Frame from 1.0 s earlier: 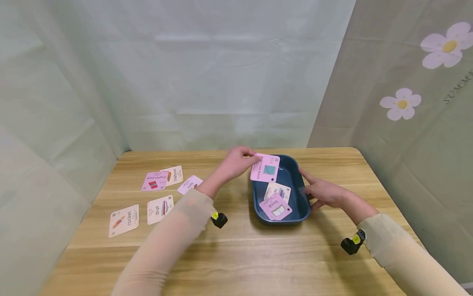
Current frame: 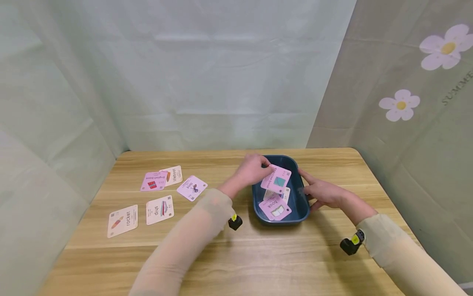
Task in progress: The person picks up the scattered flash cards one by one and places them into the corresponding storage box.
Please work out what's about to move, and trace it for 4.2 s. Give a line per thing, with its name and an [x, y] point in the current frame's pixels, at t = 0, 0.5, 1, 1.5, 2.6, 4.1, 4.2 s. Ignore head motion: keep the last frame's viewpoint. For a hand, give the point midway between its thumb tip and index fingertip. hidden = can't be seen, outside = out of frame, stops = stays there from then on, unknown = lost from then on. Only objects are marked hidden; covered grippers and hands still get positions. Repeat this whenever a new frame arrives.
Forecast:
pink flash card with teal book picture: [276, 178] [277, 184] [279, 187] [280, 187] [278, 192] stops
left hand: [264, 169] [266, 172] [269, 175] [271, 173] [272, 161] [239, 153] [236, 152]

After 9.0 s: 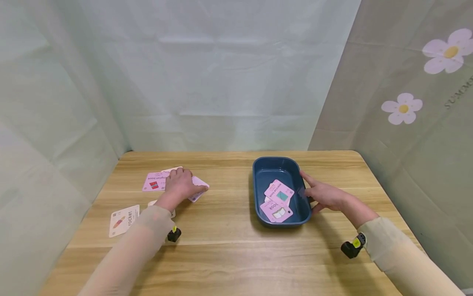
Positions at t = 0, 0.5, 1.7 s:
left hand: [191, 184] [191, 182] [184, 177]

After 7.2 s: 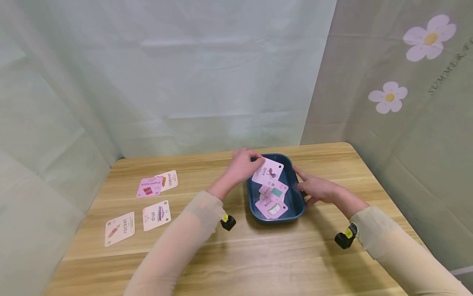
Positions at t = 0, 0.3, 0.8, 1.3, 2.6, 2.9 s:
pink flash card with ant picture: [268, 172] [268, 172] [270, 176] [269, 179] stops
left hand: [256, 160] [257, 160] [261, 164] [261, 165] [245, 154] [235, 152]

